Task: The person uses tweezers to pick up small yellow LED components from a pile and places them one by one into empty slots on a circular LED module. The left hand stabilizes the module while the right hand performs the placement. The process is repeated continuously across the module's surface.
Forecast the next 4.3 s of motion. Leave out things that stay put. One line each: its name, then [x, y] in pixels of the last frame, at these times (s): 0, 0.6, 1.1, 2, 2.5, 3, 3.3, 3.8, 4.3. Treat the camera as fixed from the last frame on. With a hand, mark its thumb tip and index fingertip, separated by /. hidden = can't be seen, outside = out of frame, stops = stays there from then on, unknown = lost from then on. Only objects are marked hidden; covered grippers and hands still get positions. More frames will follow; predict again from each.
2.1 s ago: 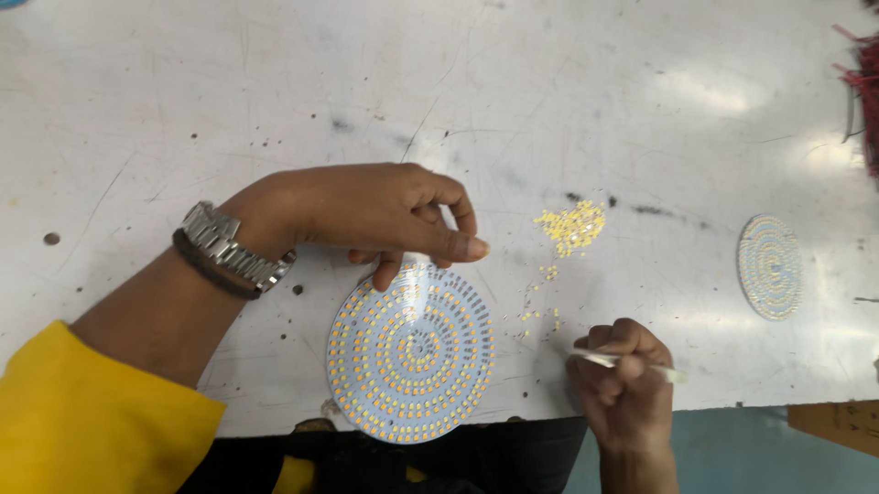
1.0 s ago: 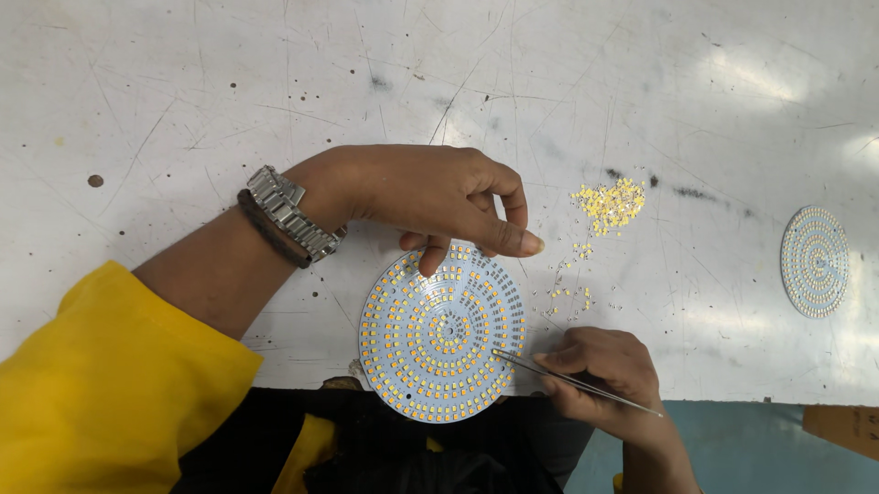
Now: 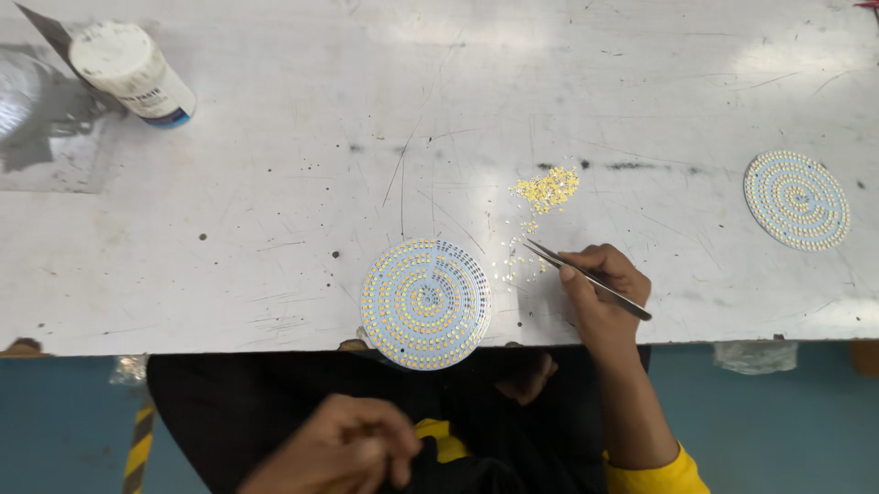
metal tweezers: [588, 279] [573, 253] [575, 275] [670, 323] [672, 320] [627, 410] [585, 325] [661, 162] [703, 285]
partly filled circular LED module: [426, 303] [402, 283] [422, 238] [424, 257] stops
left hand: [379, 445]/[411, 445] [380, 324]/[390, 323] [370, 236]/[337, 279] [436, 162]/[432, 195] [449, 148]/[448, 179] [463, 164]/[457, 197] [465, 179]/[452, 206] [468, 184]/[452, 210] [463, 190]/[448, 209]
right hand: [564, 265]/[565, 261] [552, 242]/[548, 239] [553, 264]/[551, 257] [652, 314]/[658, 309] [655, 314]/[659, 312] [633, 417]/[612, 440] [588, 347]/[563, 346] [653, 161]/[638, 147] [705, 302]/[687, 255]

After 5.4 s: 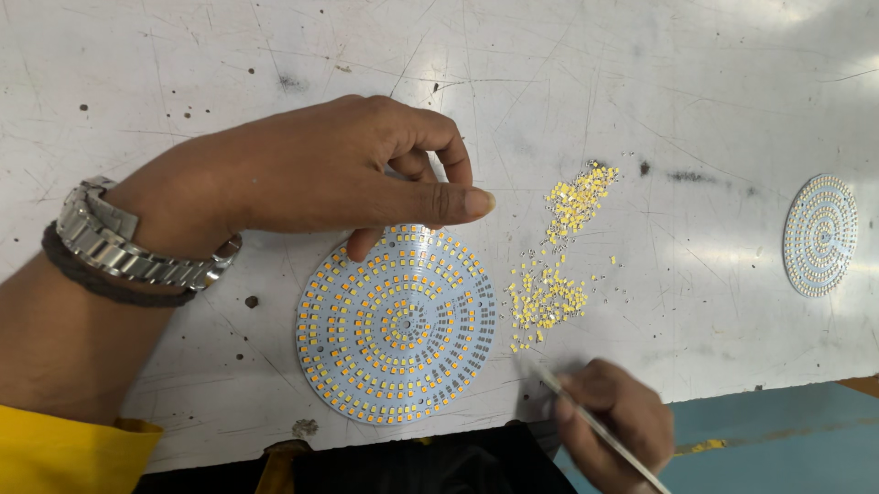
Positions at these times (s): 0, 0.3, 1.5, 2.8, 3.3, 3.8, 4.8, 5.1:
metal tweezers: [600, 429] [581, 417] [488, 454] [554, 430] [494, 448] [559, 436] [555, 421] [563, 424]
left hand: [478, 215]/[446, 211] [478, 216]/[447, 214] [478, 196]/[440, 193] [464, 202]/[436, 201] [471, 205]/[436, 194] [462, 203]/[434, 201] unknown
right hand: [554, 391]/[569, 389] [543, 382]/[562, 375] [466, 435]/[485, 435] [521, 396]/[541, 396] [471, 424]/[489, 423] [524, 391]/[544, 395] [526, 379]/[545, 383] [531, 379]/[551, 381]

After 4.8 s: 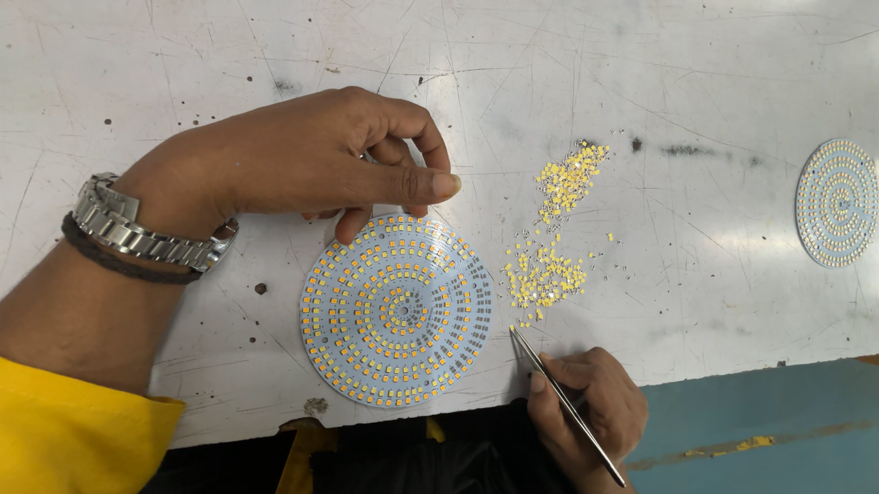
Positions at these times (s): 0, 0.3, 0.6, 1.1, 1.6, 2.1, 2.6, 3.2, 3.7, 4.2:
metal tweezers: [567, 406] [576, 409] [562, 404] [562, 416] [522, 431] [585, 411] [578, 412] [578, 404] [543, 427] [527, 429]
right hand: [536, 366]/[556, 369] [542, 366]/[562, 367] [530, 368]/[554, 370] [523, 381]/[541, 378] [491, 404]/[512, 401] [548, 369]/[567, 372] [546, 373]/[562, 372] [543, 370]/[562, 367] [505, 401]/[530, 397] [490, 400]/[512, 398]

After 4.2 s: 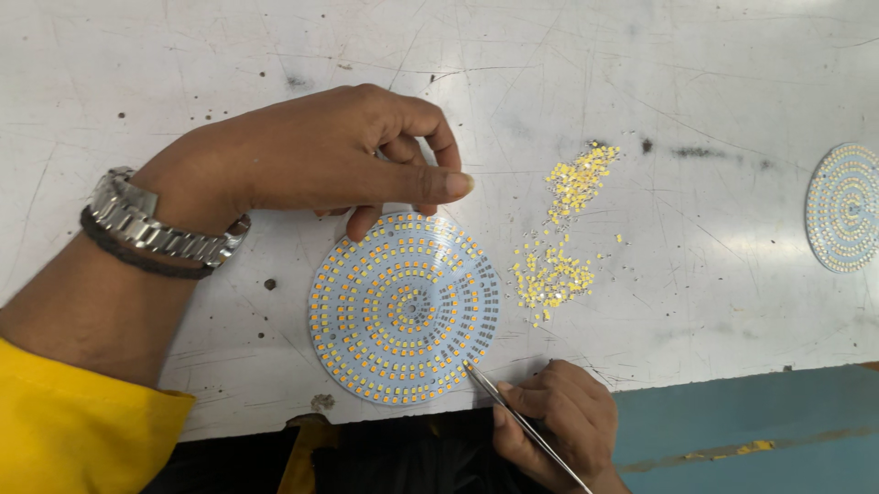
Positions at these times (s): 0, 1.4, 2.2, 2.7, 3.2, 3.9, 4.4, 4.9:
metal tweezers: [530, 429] [553, 421] [607, 394] [602, 392] [598, 391] [502, 414] [595, 387] [574, 381]
right hand: [494, 400]/[516, 399] [513, 391]/[535, 390] [568, 357]/[588, 357] [562, 359]/[579, 355] [561, 360]/[579, 358] [481, 387]/[498, 387] [559, 347]/[573, 347] [544, 344]/[559, 339]

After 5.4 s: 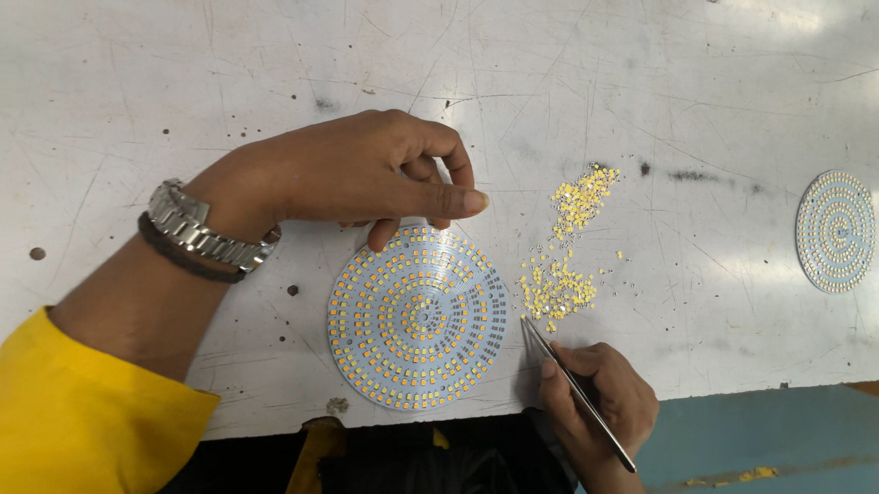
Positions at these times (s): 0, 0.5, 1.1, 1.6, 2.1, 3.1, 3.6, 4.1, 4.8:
metal tweezers: [580, 394] [576, 398] [549, 427] [490, 418] [577, 383] [572, 386] [502, 410] [548, 418] [585, 391]
right hand: [551, 355]/[565, 359] [547, 357]/[560, 358] [515, 385]/[528, 384] [464, 386]/[479, 379] [551, 346]/[559, 344] [544, 350]/[555, 345] [476, 382]/[491, 381] [508, 375]/[518, 367] [546, 358]/[553, 353]

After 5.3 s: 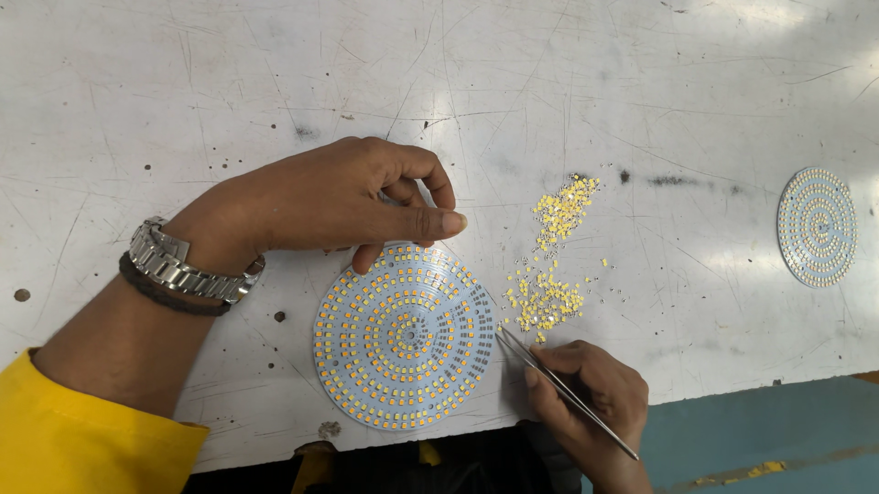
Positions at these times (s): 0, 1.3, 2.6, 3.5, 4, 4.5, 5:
metal tweezers: [569, 392] [526, 409] [539, 390] [587, 359] [585, 372] stops
right hand: [532, 368]/[544, 359] [479, 391]/[496, 374] [501, 380]/[508, 360] [554, 332]/[560, 326] [546, 350]/[553, 342] stops

